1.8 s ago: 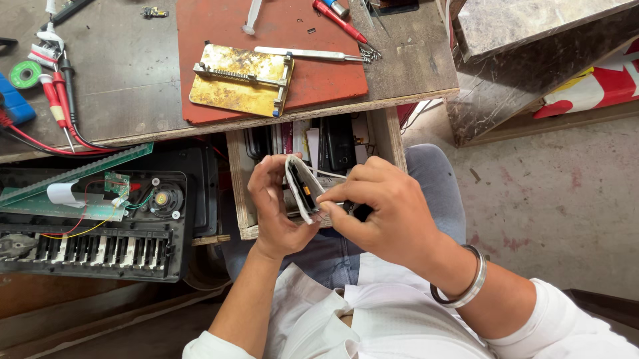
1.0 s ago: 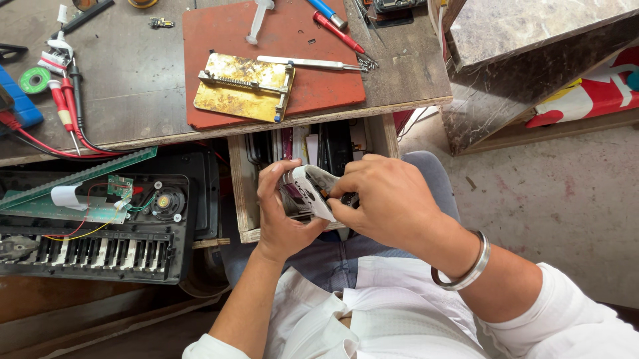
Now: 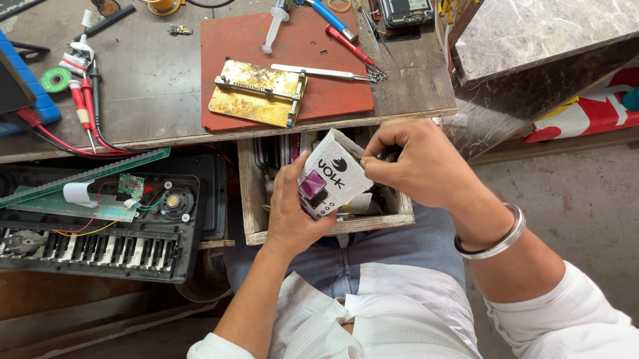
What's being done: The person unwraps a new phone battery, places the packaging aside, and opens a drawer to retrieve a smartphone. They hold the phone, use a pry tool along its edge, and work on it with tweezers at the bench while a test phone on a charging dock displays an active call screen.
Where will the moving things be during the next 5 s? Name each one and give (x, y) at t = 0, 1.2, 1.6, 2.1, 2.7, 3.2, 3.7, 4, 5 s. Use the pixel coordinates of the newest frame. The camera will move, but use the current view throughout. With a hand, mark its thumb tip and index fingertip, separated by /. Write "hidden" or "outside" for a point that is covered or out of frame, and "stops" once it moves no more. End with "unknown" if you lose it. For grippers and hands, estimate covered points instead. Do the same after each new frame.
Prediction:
white VOLK pouch with purple print: (329, 177) (317, 207) (315, 207) (313, 205) (313, 208) (310, 202) (297, 194) (306, 190) (312, 191)
dark grey phone battery: (384, 156) (400, 180) (377, 221) (366, 218) (336, 211) (320, 204) (297, 189) (305, 180) (309, 180)
left hand: (331, 209)/(305, 152) (339, 204)/(289, 189) (332, 197)/(287, 187) (332, 195)/(283, 187) (340, 201)/(289, 191) (336, 200)/(289, 188) (328, 195)/(284, 176) (324, 198)/(287, 169) (332, 203)/(297, 170)
right hand: (371, 167)/(372, 162) (402, 192)/(411, 150) (381, 226)/(386, 213) (383, 228)/(384, 218) (353, 222)/(354, 209) (334, 216)/(343, 206) (320, 202)/(315, 185) (326, 188)/(322, 176) (327, 191)/(321, 175)

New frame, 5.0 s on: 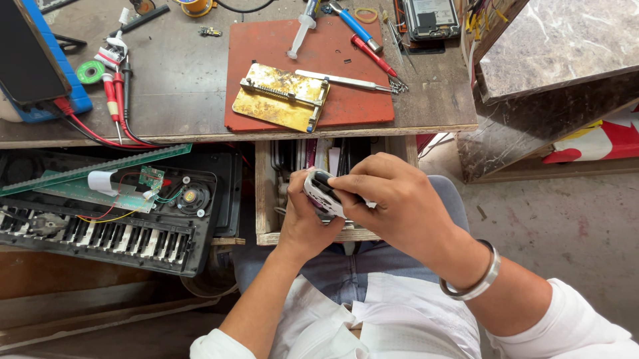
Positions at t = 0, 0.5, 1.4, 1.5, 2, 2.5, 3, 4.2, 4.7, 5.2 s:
white VOLK pouch with purple print: (323, 196) (309, 186) (273, 181) (270, 178) (280, 173) (279, 176) (338, 210) (322, 222) stops
dark grey phone battery: (323, 185) (306, 173) (272, 180) (267, 176) (276, 169) (275, 169) hidden hidden hidden hidden
white LCD pouch with yellow print: hidden hidden (324, 204) (327, 203) (340, 208) (384, 174) (397, 174) (302, 174) (268, 184) (284, 188)
left hand: (343, 210)/(311, 174) (344, 213)/(307, 166) (276, 197)/(276, 177) (276, 192)/(277, 173) (283, 189)/(281, 172) (287, 192)/(283, 172) (314, 218)/(333, 197) (305, 178)/(277, 122) (198, 180)/(231, 145) (240, 188)/(270, 166)
right hand: (340, 198)/(336, 182) (324, 185)/(322, 172) (359, 217)/(351, 202) (359, 213)/(351, 187) (372, 208)/(368, 203) (408, 156)/(403, 148) (421, 158)/(421, 149) (351, 172)/(320, 172) (369, 173)/(341, 175) (390, 172)/(354, 174)

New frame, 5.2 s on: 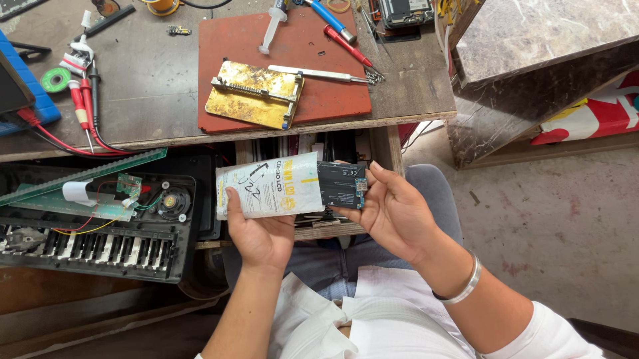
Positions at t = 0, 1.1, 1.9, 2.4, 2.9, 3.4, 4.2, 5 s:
white LCD pouch with yellow print: (270, 186) (279, 186) (295, 198) (299, 199) (298, 199) (287, 196) (286, 194) (298, 192)
black phone battery with white markings: (339, 185) (353, 192) (374, 186) (376, 199) (367, 224) (353, 208) (339, 210) (329, 193)
left hand: (225, 189)/(255, 165) (230, 184)/(275, 156) (248, 193)/(311, 170) (248, 191)/(313, 170) (247, 190)/(312, 170) (230, 197)/(289, 166) (242, 196)/(293, 167) (256, 191)/(300, 162)
right hand: (374, 164)/(339, 168) (394, 186)/(362, 178) (415, 184)/(380, 175) (417, 196)/(382, 189) (405, 214)/(372, 208) (387, 202)/(358, 196) (360, 210)/(347, 192) (342, 207)/(341, 173)

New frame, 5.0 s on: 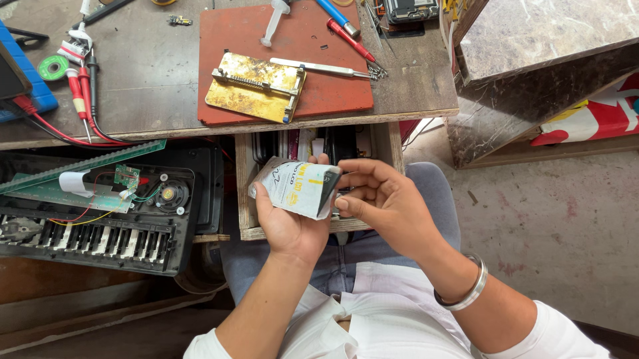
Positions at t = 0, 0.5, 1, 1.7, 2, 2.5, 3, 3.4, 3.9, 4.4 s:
white VOLK pouch with purple print: hidden hidden hidden hidden hidden (318, 200) (313, 209) (322, 206) (334, 201) (334, 201)
white LCD pouch with yellow print: (297, 187) (300, 196) (302, 199) (317, 194) (321, 182) (359, 165) (313, 189) (310, 199) (326, 187) (325, 187)
black phone battery with white markings: (329, 189) (324, 192) (317, 194) hidden hidden hidden hidden hidden hidden hidden
left hand: (255, 186)/(300, 157) (263, 184)/(309, 164) (269, 184)/(310, 169) (272, 180)/(322, 167) (264, 185)/(335, 180) (284, 207)/(281, 189) (288, 187)/(302, 171) (304, 204)/(300, 189) (323, 221)/(315, 187) (325, 221)/(319, 201)
right hand: (342, 204)/(341, 169) (352, 175)/(350, 154) (358, 178)/(354, 162) (354, 200)/(338, 173) (353, 174)/(347, 160) (372, 151)/(375, 144) (315, 183)/(312, 176) (319, 209)/(312, 188) (363, 182)/(355, 175) (348, 184)/(341, 172)

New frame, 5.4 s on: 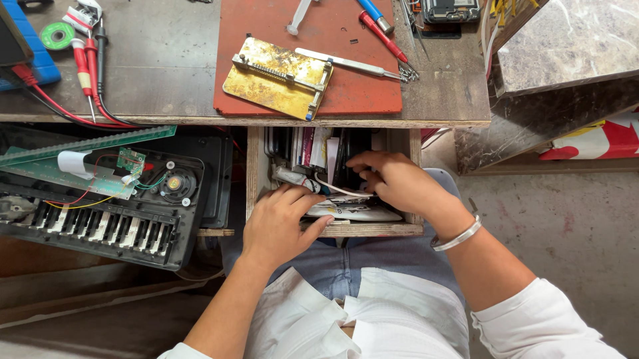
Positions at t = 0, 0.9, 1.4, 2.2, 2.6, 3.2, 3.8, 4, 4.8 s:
pale pink phone panel: (332, 158) (350, 162) (346, 148) hidden hidden hidden hidden hidden hidden
small white box with yellow label: (318, 147) (318, 147) (318, 147) (324, 147) (349, 155) (348, 158) hidden hidden hidden
right hand: (365, 177)/(351, 165) (369, 146)/(370, 135) (361, 186)/(345, 180) (344, 184)/(336, 163) (373, 164)/(371, 149) (358, 166)/(330, 168) (374, 152)/(370, 139) (367, 148)/(359, 143) (342, 147)/(350, 128)

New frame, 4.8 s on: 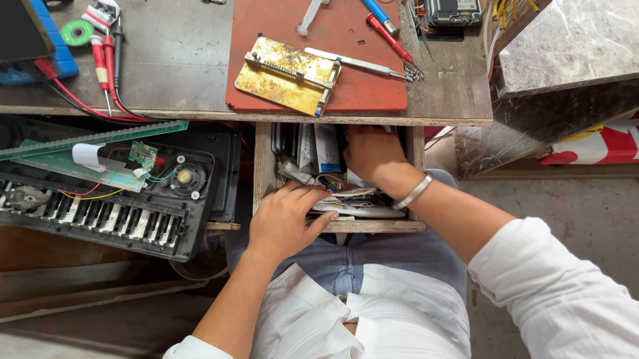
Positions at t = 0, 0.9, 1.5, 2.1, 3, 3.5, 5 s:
black smartphone: hidden hidden hidden hidden (365, 163) (393, 183) (343, 136)
white and blue packet: (329, 149) (330, 158) (357, 159) (346, 156) (325, 152) (325, 152) hidden
left hand: (334, 214)/(328, 194) (333, 215)/(328, 194) (333, 215)/(327, 194) (333, 215)/(327, 194) (334, 213)/(325, 192) (332, 213)/(324, 188) (423, 246)/(381, 142)
right hand: (345, 148)/(353, 130) (351, 157)/(321, 138) (370, 151)/(372, 147) (329, 140)/(333, 122) (371, 156)/(383, 133) (421, 190)/(407, 171) (390, 165)/(350, 128)

